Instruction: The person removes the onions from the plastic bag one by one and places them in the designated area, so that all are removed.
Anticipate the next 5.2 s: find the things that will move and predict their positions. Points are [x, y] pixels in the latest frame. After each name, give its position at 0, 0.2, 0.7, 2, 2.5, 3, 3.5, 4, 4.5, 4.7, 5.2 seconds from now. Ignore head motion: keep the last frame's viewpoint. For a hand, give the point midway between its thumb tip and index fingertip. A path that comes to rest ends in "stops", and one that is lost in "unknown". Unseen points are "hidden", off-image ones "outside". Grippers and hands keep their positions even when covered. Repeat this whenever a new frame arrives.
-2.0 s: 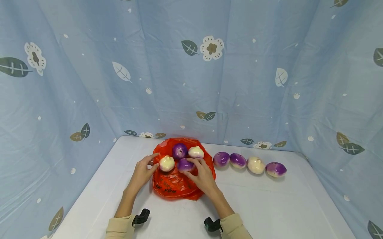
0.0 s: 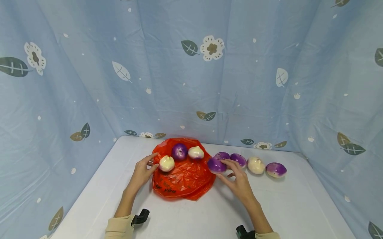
purple-topped onion: [217, 165] [220, 166] [224, 168] [225, 174] [225, 174] [231, 174] stops
right hand: [219, 170] [221, 172] [225, 173] [226, 177] [227, 177] [230, 175] [229, 171] [222, 167] [215, 165] [211, 164] [204, 162]

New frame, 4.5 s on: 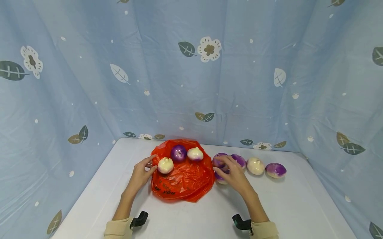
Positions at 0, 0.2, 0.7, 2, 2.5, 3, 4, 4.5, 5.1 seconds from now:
right hand: [214, 166] [210, 165] [203, 163] [192, 156] stops

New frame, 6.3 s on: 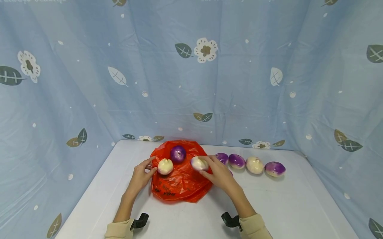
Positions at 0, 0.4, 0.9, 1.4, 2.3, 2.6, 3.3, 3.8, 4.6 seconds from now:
white and purple onion: [199, 163] [206, 165] [214, 163] [222, 164] [235, 167] [239, 169] [241, 174] [242, 175] [241, 177]
right hand: [198, 166] [205, 169] [214, 168] [224, 169] [237, 171] [241, 173] [243, 176] [243, 178] [244, 179]

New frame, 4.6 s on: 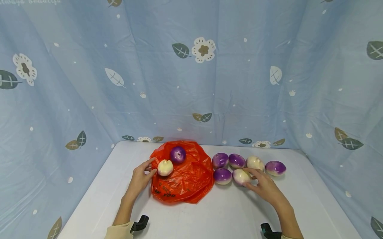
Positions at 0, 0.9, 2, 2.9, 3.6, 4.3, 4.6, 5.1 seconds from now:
right hand: [244, 179] [244, 179] [231, 177] [199, 183] [182, 188] [177, 183] [175, 181] [168, 175]

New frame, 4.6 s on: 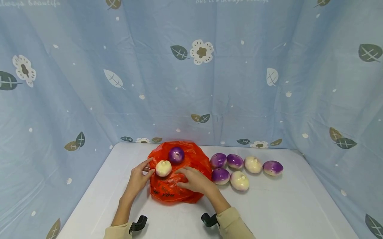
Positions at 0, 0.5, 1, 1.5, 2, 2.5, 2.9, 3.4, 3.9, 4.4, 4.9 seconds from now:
white and purple onion: [163, 168] [163, 168] [163, 168] [163, 168] [164, 169] [164, 169] [165, 171] [170, 174] [175, 176] [183, 173] [191, 168]
right hand: [174, 181] [166, 175] [162, 168] [160, 171] [160, 170] [161, 172] [163, 174] [168, 177] [174, 178] [182, 176] [190, 171]

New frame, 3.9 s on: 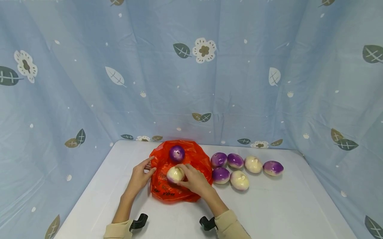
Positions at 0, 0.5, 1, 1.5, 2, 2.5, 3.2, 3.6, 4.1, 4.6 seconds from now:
white and purple onion: [175, 175] [183, 172] [191, 167] [205, 162] [217, 161] [226, 161] [238, 163] [245, 164] [250, 168] [254, 172]
right hand: [174, 177] [182, 174] [191, 170] [206, 165] [218, 164] [228, 165] [242, 166] [248, 168] [253, 171] [257, 174]

